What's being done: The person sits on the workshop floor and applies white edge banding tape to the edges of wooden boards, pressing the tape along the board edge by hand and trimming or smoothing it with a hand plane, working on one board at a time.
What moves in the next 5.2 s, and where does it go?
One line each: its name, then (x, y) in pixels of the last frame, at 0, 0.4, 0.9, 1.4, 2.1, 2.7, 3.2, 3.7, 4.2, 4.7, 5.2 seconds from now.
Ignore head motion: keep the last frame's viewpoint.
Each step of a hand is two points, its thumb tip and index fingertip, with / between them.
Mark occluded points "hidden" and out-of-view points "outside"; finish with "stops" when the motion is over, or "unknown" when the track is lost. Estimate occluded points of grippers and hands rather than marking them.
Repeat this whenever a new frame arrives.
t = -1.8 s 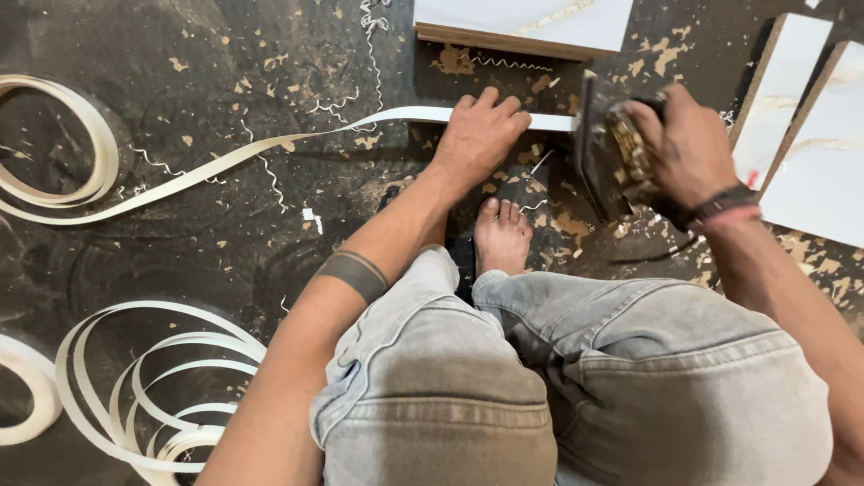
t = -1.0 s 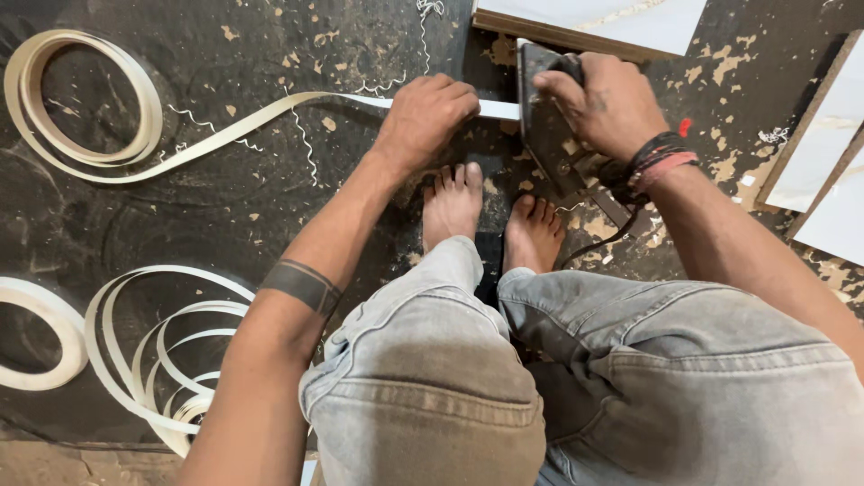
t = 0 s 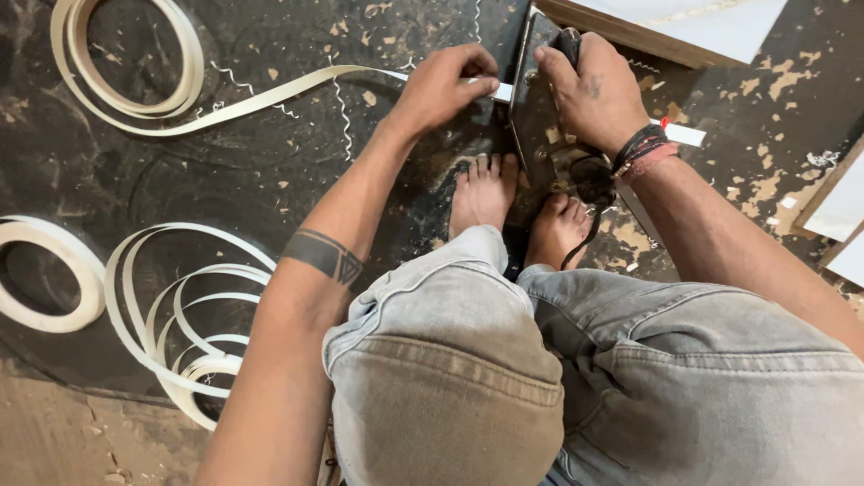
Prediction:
black electric clothes iron: (543, 108) (532, 110) (523, 114) (521, 113) (664, 171) (768, 369) (795, 352) stops
small white marble-patterned board: (594, 113) (596, 112) (596, 112) (596, 112) (572, 125) (556, 131) (575, 127) (567, 131) (565, 132) (558, 139) (570, 165)
left hand: (495, 87)/(493, 72) (504, 84)/(494, 77) (505, 87)/(501, 80) (405, 103)/(404, 70) (484, 110)/(490, 96) (460, 120)/(468, 104) (474, 116)/(487, 99) (480, 121)/(493, 106) (606, 132)/(657, 70) (508, 126)/(511, 97) (498, 146)/(503, 137)
right hand: (545, 54)/(573, 70) (543, 49)/(578, 64) (535, 44)/(569, 66) (529, 47)/(562, 67) (688, 127)/(687, 152) (776, 335)/(768, 353) (528, 99)/(545, 106) (625, 67)/(614, 112) (613, 104)/(621, 127) (580, 101)/(592, 136) (590, 122)/(600, 151)

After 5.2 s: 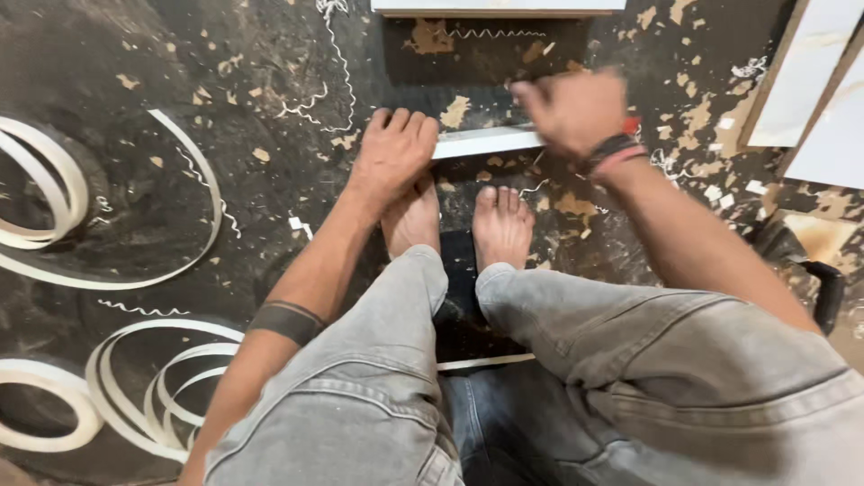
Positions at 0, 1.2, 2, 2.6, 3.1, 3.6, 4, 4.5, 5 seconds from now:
small white marble-patterned board: (510, 138) (511, 133) (515, 129) (513, 128) (508, 132) (490, 141) (529, 129) (468, 159) (461, 154)
flat steel plane blade: (570, 178) (570, 178) (570, 178) (570, 178) hidden hidden hidden (567, 157) (574, 158)
left hand: (427, 142)/(429, 131) (438, 139)/(434, 124) (436, 135)/(436, 125) (438, 135)/(438, 122) (427, 141)/(429, 126) (415, 164)/(412, 146) (453, 225)/(467, 173) (421, 137)/(388, 94) (398, 131)/(374, 91)
right hand: (517, 85)/(541, 110) (639, 67)/(616, 89) (613, 119)/(618, 127) (614, 110)/(608, 112) (469, 102)/(495, 88) (583, 117)/(605, 115) (546, 141)/(579, 105) (551, 136)/(585, 90) (585, 152)/(590, 131)

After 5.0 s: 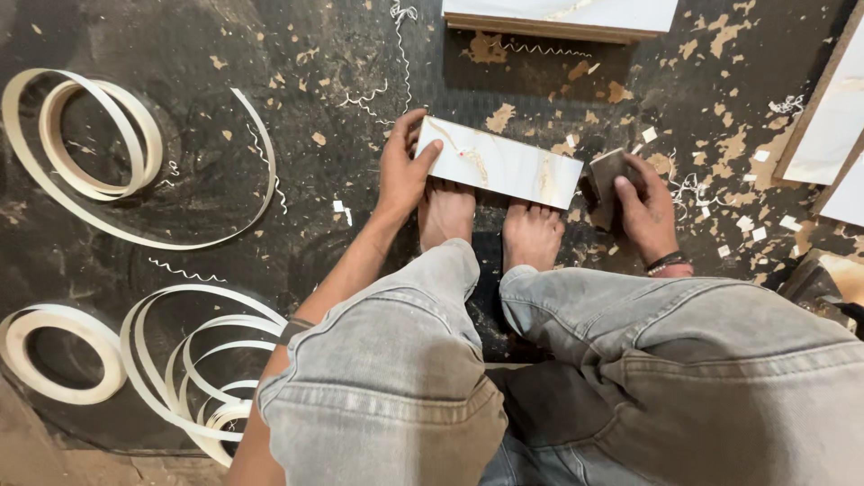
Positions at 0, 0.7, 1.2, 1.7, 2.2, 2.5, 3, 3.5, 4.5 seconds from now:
roll of white edge banding tape: (100, 139) (100, 139) (100, 139) (100, 139) (100, 139) (100, 139) (100, 139) (75, 136) (120, 141)
small white marble-patterned board: (499, 163) (499, 161) (498, 157) (513, 170) (518, 169) (561, 126) outside (863, 84) (856, 89)
small white marble-patterned board: (559, 12) (559, 12) (559, 12) (559, 12) (559, 12) (559, 12) (559, 12) (559, 12) (526, 136)
flat steel plane blade: (607, 182) (593, 179) (580, 179) (481, 87) (602, 168) (604, 171) (609, 178) (617, 188) (617, 188)
left hand: (444, 136)/(427, 98) (444, 145)/(426, 105) (448, 141)/(428, 100) (473, 168)/(439, 105) (465, 165)/(455, 113) (458, 140)/(441, 84) (437, 174)/(430, 143) (284, 138)/(254, 123) (500, 160)/(510, 136)
right hand: (618, 179)/(625, 160) (602, 170)/(603, 152) (586, 161)/(576, 155) (514, 76)/(510, 56) (576, 207)/(602, 152) (586, 198)/(639, 137) (780, 130)/outside (588, 59)/outside (597, 142)/(587, 114)

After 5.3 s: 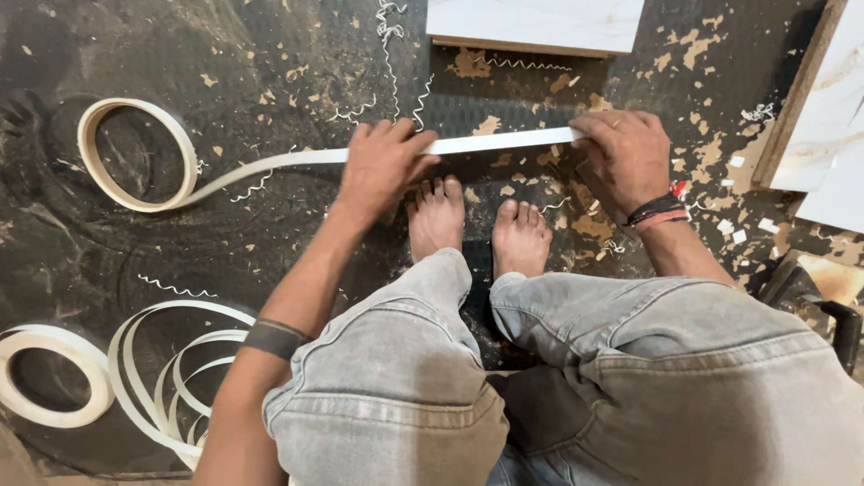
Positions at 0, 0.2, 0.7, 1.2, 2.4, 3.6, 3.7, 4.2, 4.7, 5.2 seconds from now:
black electric clothes iron: (803, 300) (803, 300) (803, 300) (808, 312) (577, 141) (475, 138) (443, 143) (420, 149) (422, 150) (435, 148)
roll of white edge banding tape: (136, 154) (140, 153) (153, 150) (153, 154) (130, 158) (132, 153) (134, 154) (137, 158) (144, 153) (155, 152)
small white marble-patterned board: (499, 142) (511, 136) (534, 135) (535, 134) (540, 134) (532, 133) stops
left hand: (439, 162)/(436, 139) (442, 151)/(443, 125) (524, 148)/(539, 132) (533, 142)/(542, 126) (520, 138)/(524, 121) (444, 135)/(437, 121) (436, 134)/(427, 123) (441, 128)/(433, 126) (403, 141)/(404, 140) (371, 139)/(371, 103)
right hand: (580, 142)/(577, 126) (588, 139)/(589, 121) (648, 157)/(666, 132) (844, 310)/(854, 306) (610, 72)/(634, 81) (505, 92)/(527, 80) (479, 94)/(501, 83) (473, 92)/(498, 88) (469, 92)/(494, 88) (467, 95)/(491, 93)

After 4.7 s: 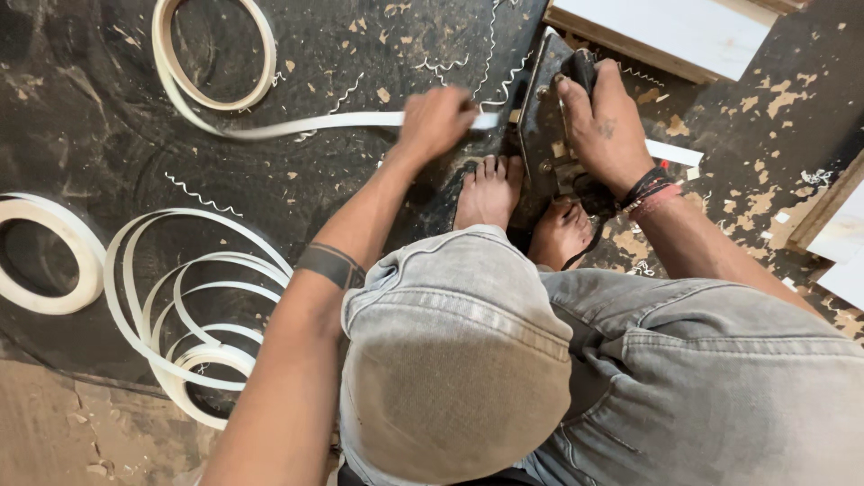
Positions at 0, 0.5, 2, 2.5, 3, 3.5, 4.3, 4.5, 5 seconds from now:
black electric clothes iron: (551, 119) (562, 121) (788, 363) (843, 347) stops
small white marble-patterned board: (610, 140) (610, 140) (602, 148) (610, 148) (602, 148) (591, 147) (585, 150) (586, 151) (602, 152)
left hand: (474, 113)/(473, 114) (448, 102)/(462, 66) (528, 147)/(541, 120) (547, 147)/(558, 120) (557, 146)/(568, 127) (556, 149)/(563, 125) (617, 189)/(650, 119) (598, 169)/(630, 110) (528, 147)/(525, 112)
right hand: (567, 82)/(589, 86) (563, 85)/(583, 90) (792, 338)/(786, 346) (736, 243)/(771, 225) (641, 170)/(649, 152) (597, 133)/(612, 138) (657, 105)/(647, 138) (661, 105)/(653, 141) (557, 91)/(575, 128)

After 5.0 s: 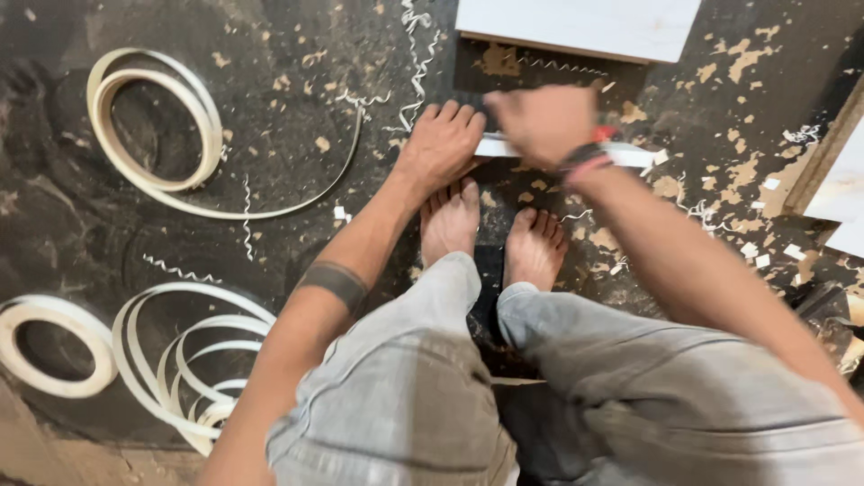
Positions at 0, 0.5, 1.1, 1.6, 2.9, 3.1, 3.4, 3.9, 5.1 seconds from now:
small white marble-patterned board: (560, 150) (543, 149) (547, 147) (548, 145) (474, 164) (468, 173) (469, 175) (499, 180) (522, 177)
flat steel plane blade: (637, 212) (637, 212) (637, 212) (637, 212) (620, 189) (611, 193) (586, 206) (601, 218) (548, 149)
left hand: (486, 156)/(474, 122) (477, 150)/(470, 132) (482, 147)/(473, 125) (485, 145)/(473, 126) (434, 147)/(417, 79) (423, 155)/(414, 92) (424, 160)/(412, 97) (450, 170)/(432, 117) (489, 172)/(479, 106)
right hand: (499, 96)/(529, 127) (648, 58)/(631, 105) (659, 152)/(650, 150) (656, 154)/(656, 159) (624, 209)/(652, 186) (613, 212)/(640, 190) (588, 216)/(605, 187) (614, 206)/(610, 193) (561, 148)/(538, 135)

